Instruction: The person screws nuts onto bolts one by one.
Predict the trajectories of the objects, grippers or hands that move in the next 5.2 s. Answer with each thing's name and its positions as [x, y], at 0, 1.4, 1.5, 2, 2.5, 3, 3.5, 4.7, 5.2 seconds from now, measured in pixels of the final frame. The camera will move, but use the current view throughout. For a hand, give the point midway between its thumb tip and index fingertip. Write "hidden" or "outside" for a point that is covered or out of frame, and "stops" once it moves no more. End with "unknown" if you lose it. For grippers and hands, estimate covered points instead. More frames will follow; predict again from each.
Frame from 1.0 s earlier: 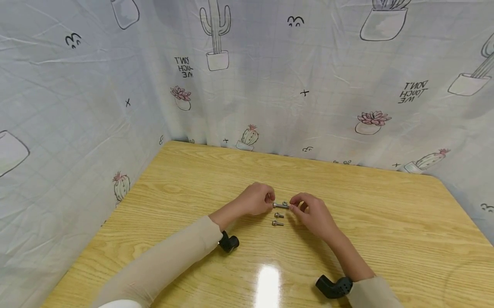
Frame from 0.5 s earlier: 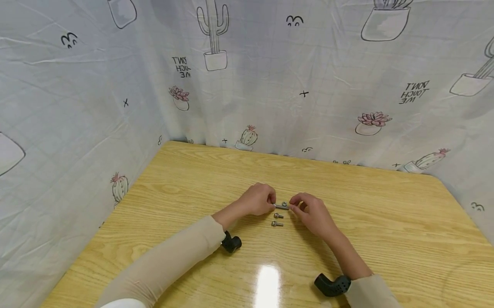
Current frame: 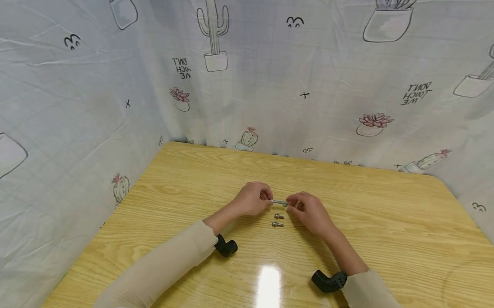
silver hex nut: [285, 204] [290, 195] [290, 194] [290, 193] [292, 196] [294, 200] [291, 197] stops
right hand: [285, 206] [288, 194] [288, 194] [289, 194] [290, 197] [293, 195] [290, 198] [292, 201] [291, 197]

